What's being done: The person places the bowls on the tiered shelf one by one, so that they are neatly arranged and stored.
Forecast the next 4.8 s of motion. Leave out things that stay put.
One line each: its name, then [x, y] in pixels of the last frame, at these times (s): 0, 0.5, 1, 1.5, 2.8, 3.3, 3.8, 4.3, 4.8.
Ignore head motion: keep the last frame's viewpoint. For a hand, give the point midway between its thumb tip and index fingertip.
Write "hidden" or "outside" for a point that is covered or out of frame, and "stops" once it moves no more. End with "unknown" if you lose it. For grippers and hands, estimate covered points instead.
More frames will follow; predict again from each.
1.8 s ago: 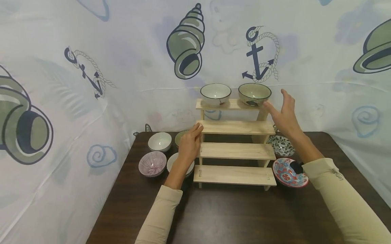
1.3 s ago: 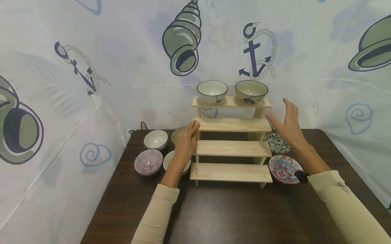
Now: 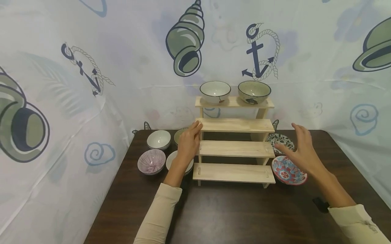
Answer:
red and blue floral bowl: [289, 171] [289, 171] [289, 171] [288, 170] [285, 170] [292, 166] [297, 161] [296, 156] [295, 152]
right hand: [280, 133] [284, 146] [286, 157] [283, 163] [278, 171] [284, 164] [290, 158] [291, 154] [290, 150]

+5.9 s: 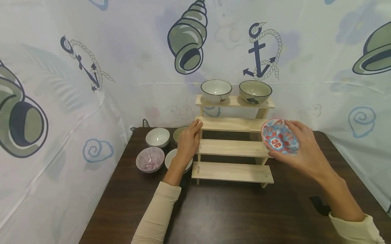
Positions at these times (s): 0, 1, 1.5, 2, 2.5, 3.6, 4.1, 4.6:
red and blue floral bowl: [280, 138] [262, 132] [253, 131] [242, 125] [231, 117] [221, 116] [217, 117] [214, 117]
right hand: [271, 138] [253, 134] [243, 132] [233, 125] [222, 117] [213, 115] [209, 117] [206, 117]

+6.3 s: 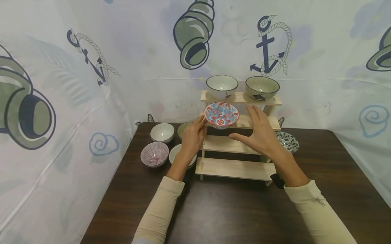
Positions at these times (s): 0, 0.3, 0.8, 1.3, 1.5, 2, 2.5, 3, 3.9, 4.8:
right hand: [233, 120] [237, 122] [247, 124] [261, 124] [266, 124] [280, 125] [285, 127] [286, 130] [283, 134] [279, 140]

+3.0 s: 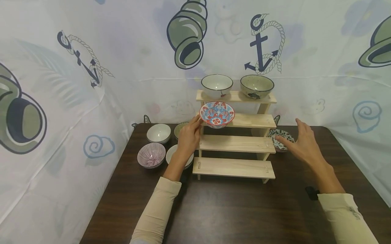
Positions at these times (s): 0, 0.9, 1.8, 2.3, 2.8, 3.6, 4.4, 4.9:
black and white leaf-patterned bowl: [281, 140] [281, 140] [275, 135] [274, 135] [274, 135] [282, 136] [289, 131] [295, 127]
right hand: [281, 128] [279, 132] [275, 138] [275, 139] [274, 139] [286, 140] [295, 134] [299, 130]

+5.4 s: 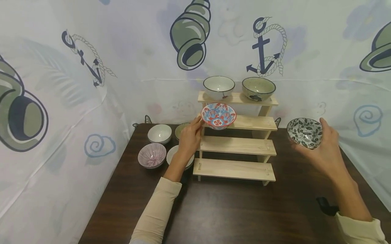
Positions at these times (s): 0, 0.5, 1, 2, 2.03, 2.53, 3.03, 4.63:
black and white leaf-patterned bowl: [305, 134] [303, 133] [294, 130] [276, 122] [276, 121] [271, 118] [267, 117] [256, 115]
right hand: [302, 131] [301, 131] [291, 127] [273, 118] [273, 118] [269, 115] [264, 113] [253, 112]

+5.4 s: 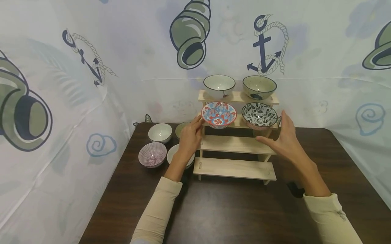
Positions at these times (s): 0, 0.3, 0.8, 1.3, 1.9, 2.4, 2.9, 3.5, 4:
left hand: [199, 122] [199, 122] [198, 122] [198, 122] [182, 149] [179, 165] [178, 162] [182, 158] [181, 158]
right hand: [265, 123] [268, 128] [268, 137] [262, 140] stops

